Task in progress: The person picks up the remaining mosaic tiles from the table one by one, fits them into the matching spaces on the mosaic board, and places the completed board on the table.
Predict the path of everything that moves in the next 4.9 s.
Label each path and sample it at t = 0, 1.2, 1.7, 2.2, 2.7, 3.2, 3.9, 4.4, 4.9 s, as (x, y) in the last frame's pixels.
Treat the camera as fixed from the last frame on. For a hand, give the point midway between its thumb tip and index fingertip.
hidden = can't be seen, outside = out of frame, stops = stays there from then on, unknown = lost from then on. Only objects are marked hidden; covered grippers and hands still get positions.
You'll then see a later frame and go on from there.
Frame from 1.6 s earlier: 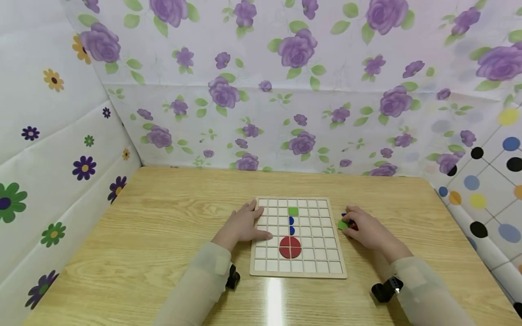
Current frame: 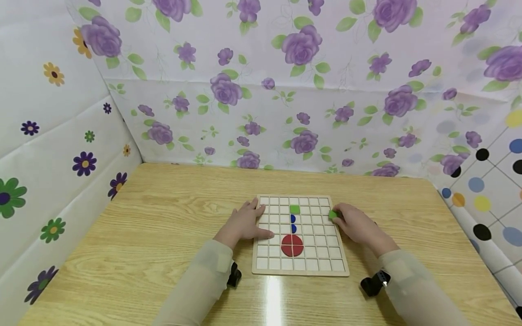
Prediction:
green square tile: (333, 214) (317, 212) (312, 211) (308, 210) stops
right hand: (328, 213) (312, 210) (307, 209) (303, 208) stops

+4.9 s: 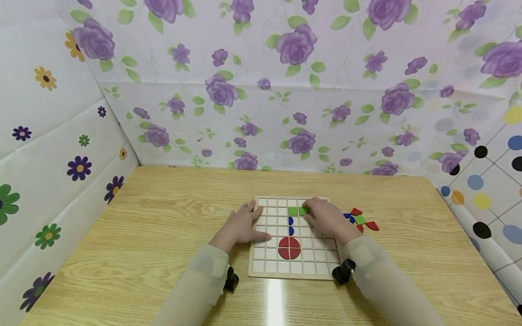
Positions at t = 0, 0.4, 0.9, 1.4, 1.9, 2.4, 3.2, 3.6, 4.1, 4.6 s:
right hand: (298, 210) (300, 209) (305, 211) (313, 212) (319, 215) (327, 216) (343, 215) (349, 215) (353, 216) (352, 218)

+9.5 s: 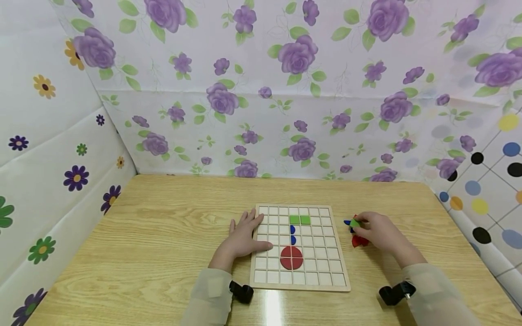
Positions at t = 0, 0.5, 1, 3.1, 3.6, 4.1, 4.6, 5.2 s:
green square tile: (355, 224) (350, 223) (348, 223) (329, 221) (325, 221) (320, 221) stops
right hand: (347, 222) (343, 222) (342, 222) (323, 220) (319, 220) (315, 220) stops

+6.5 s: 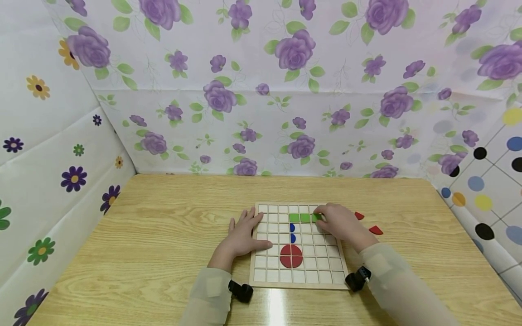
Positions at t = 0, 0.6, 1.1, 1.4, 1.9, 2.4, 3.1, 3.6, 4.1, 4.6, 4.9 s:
right hand: (311, 216) (311, 216) (312, 219) (313, 219) (318, 216) (332, 211) (344, 215) (342, 223) (341, 224) (339, 217) (340, 216)

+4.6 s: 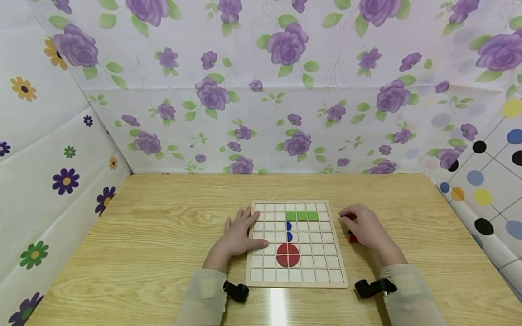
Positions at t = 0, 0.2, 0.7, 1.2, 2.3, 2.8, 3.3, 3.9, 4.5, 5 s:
blue semicircle tile: (344, 216) (345, 215) (346, 214) (343, 215) (336, 216) (333, 217) (331, 218) stops
right hand: (336, 215) (337, 214) (338, 213) (335, 214) (329, 216) (326, 218) stops

